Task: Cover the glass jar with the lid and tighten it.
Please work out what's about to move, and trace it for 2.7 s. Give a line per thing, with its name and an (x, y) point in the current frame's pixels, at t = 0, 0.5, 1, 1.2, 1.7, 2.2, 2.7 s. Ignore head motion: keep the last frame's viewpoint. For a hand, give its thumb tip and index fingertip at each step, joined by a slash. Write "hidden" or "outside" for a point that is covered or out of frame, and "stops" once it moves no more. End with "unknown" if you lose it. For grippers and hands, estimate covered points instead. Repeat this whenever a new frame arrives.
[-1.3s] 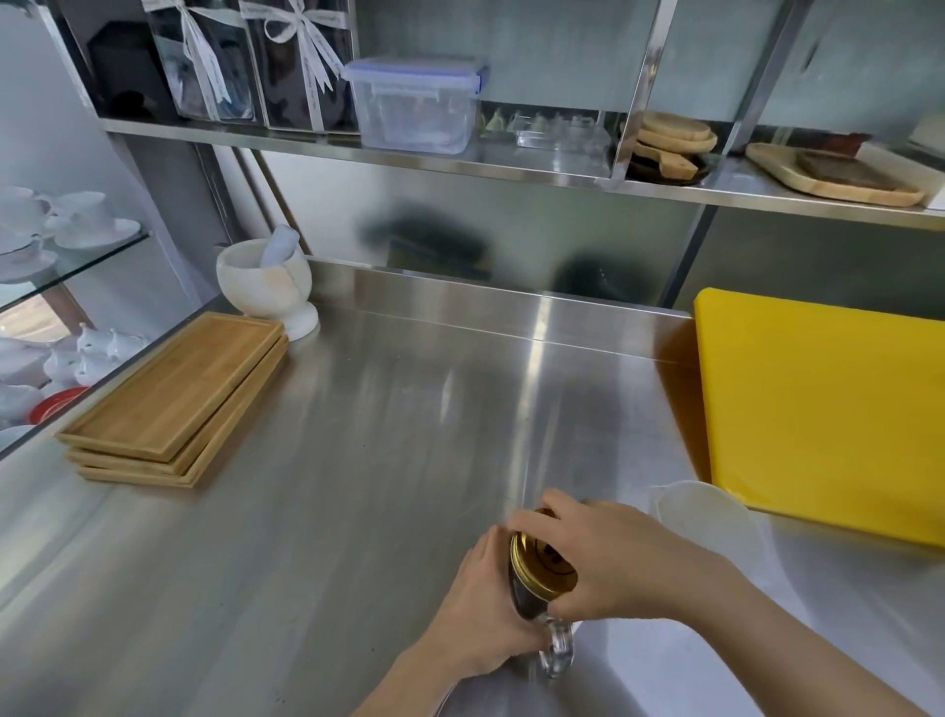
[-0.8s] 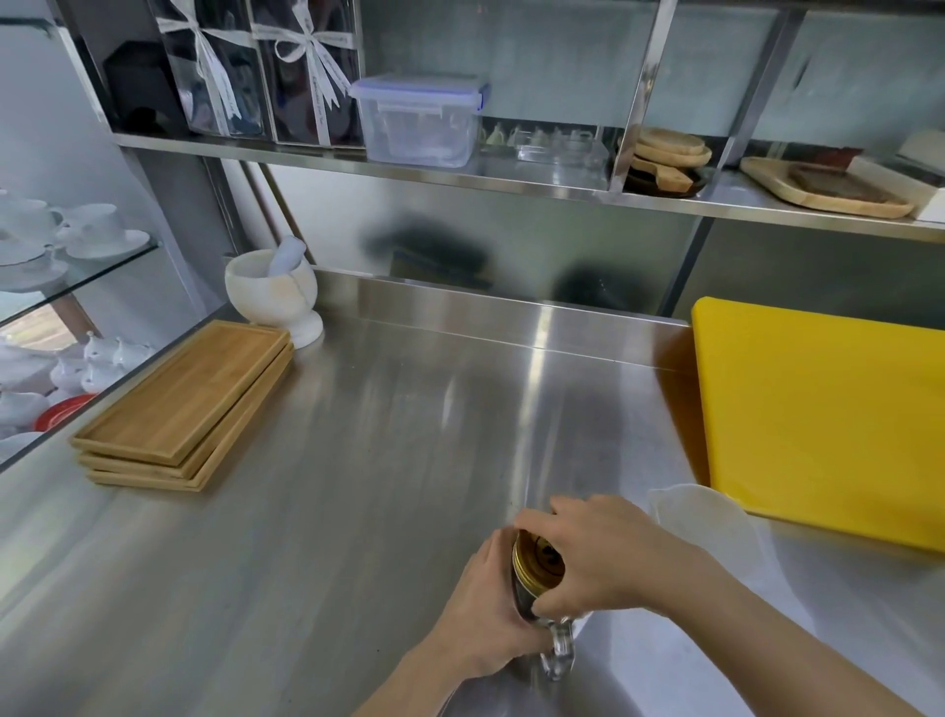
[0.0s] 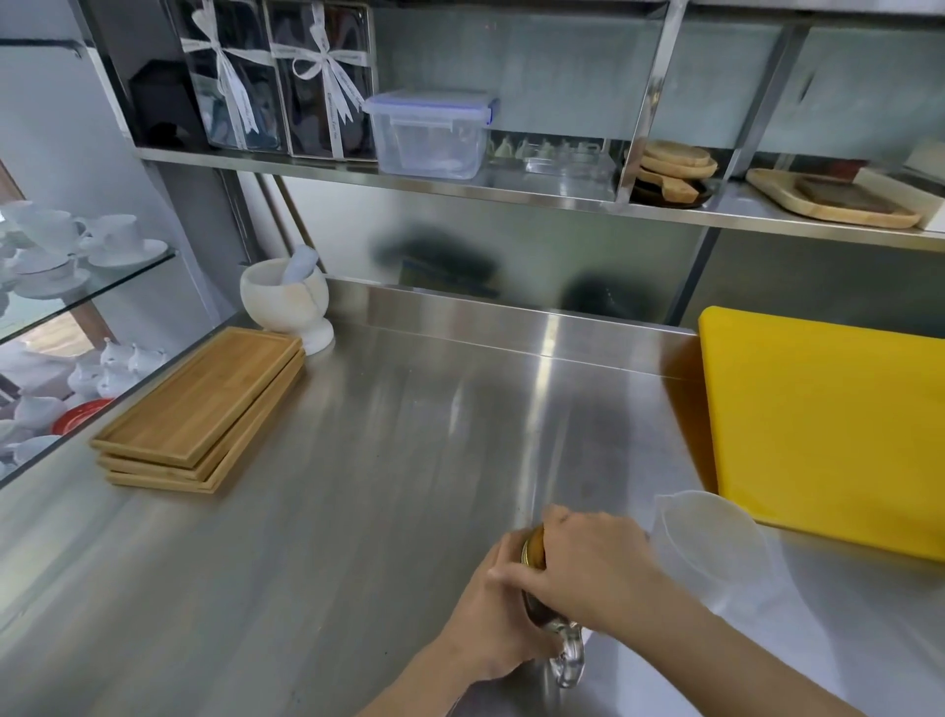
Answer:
left hand: (576, 641)/(551, 539) (573, 643)/(552, 539) (561, 632)/(552, 540) (562, 634)/(555, 537) (562, 633)/(557, 550) (584, 626)/(563, 527) (587, 620)/(545, 533)
right hand: (488, 564)/(543, 528) (510, 574)/(535, 516) (517, 590)/(516, 514) (518, 603)/(504, 517) (517, 573)/(534, 531) (515, 566)/(540, 531) (507, 558)/(542, 530)

